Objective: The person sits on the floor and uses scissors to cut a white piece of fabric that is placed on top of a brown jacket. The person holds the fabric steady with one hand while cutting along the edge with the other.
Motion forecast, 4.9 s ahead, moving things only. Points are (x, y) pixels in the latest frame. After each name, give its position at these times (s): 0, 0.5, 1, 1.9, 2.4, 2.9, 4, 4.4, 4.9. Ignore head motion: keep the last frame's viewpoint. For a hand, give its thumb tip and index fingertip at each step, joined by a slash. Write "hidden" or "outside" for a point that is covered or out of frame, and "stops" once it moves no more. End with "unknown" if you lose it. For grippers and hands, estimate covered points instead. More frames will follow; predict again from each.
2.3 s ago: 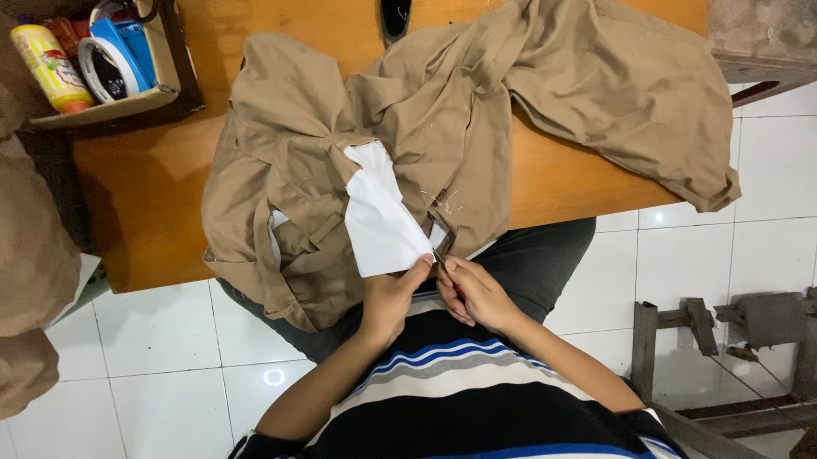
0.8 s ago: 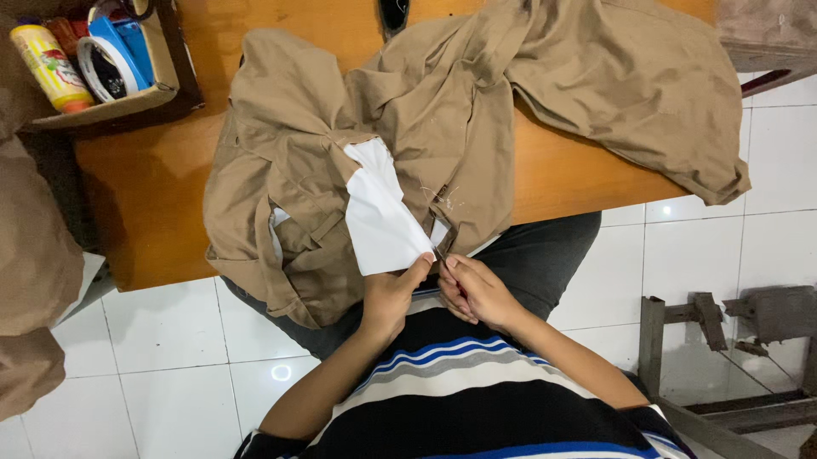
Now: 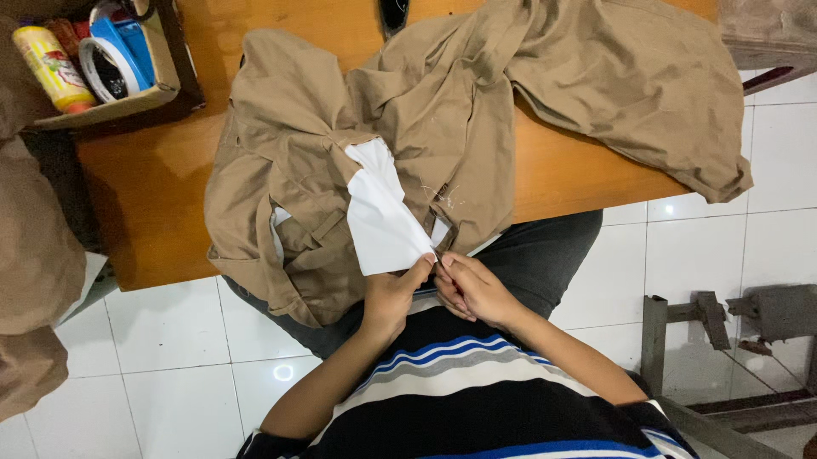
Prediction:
left hand: (429, 255)/(424, 259) (429, 256)/(422, 261) (430, 254)/(423, 261) (430, 248)/(419, 256) (432, 250)/(422, 256) (422, 231)/(430, 252) (423, 236)/(419, 239) stops

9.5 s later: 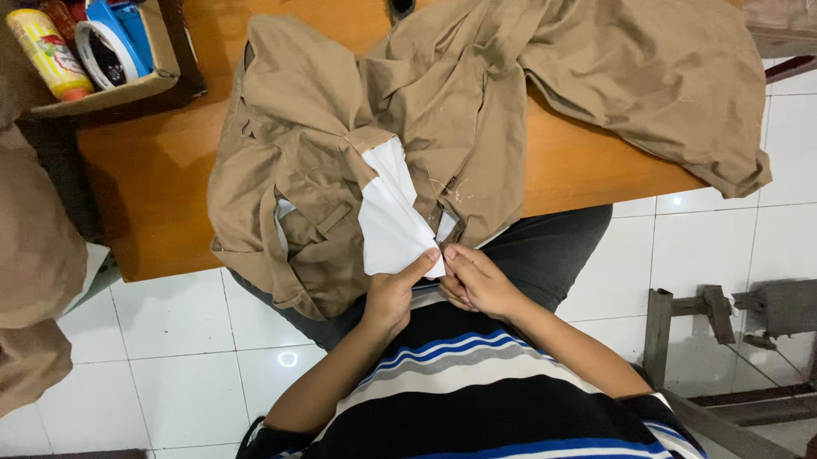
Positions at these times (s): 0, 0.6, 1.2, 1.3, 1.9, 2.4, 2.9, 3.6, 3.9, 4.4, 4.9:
small red-handled scissors: (444, 258) (445, 257) (446, 256) (444, 255) (444, 254) (443, 252) (443, 251) (442, 250) (439, 247) (461, 253) (480, 227)
right hand: (444, 250)/(450, 276) (447, 252)/(453, 275) (449, 250)/(453, 275) (445, 250)/(449, 275) (445, 250)/(448, 272) (443, 247)/(446, 271) (444, 246)/(448, 270) (447, 246)/(448, 270) (443, 245)/(448, 267) (468, 231)/(452, 261) (456, 227)/(448, 231)

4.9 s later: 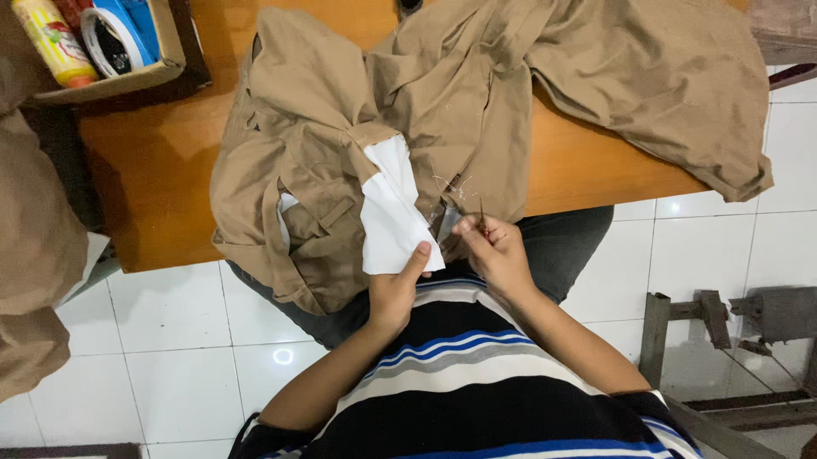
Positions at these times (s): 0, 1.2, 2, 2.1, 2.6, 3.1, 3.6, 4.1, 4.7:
white fabric piece: (393, 214) (411, 223) (403, 227) (402, 224) (402, 226) stops
small red-handled scissors: (483, 224) (501, 251) (466, 258) (461, 254) (456, 253) stops
left hand: (425, 241)/(422, 240) (433, 230)/(428, 206) (435, 228)/(420, 220) (438, 217)/(420, 230) (439, 230)/(417, 214) (440, 235)/(418, 219) (439, 236)/(418, 220) stops
right hand: (459, 224)/(451, 228) (473, 266)/(476, 264) (471, 251)/(453, 265) (469, 253)/(455, 271) (462, 249)/(451, 278) (451, 250)/(455, 288) (454, 251)/(448, 280) stops

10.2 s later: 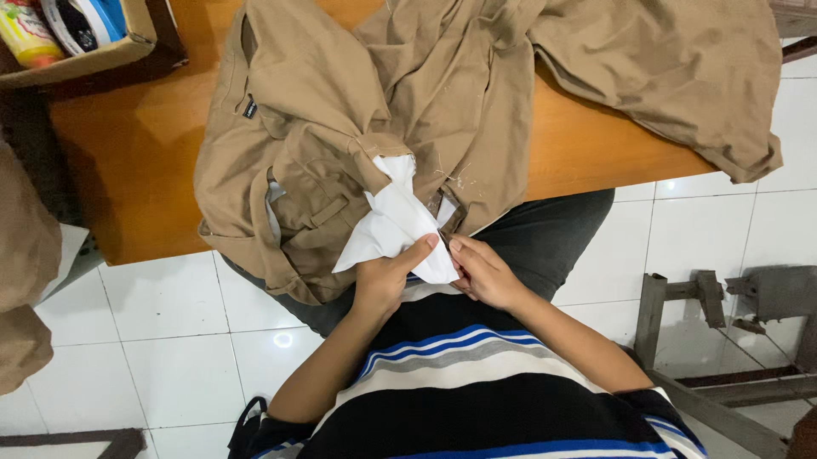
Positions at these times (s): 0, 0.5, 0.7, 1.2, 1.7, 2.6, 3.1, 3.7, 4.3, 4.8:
left hand: (433, 234)/(421, 215) (435, 235)/(422, 214) (437, 237)/(424, 215) (438, 240)/(425, 217) (438, 242)/(424, 219) (440, 245)/(427, 224) (443, 246)/(426, 226) (436, 249)/(431, 230) stops

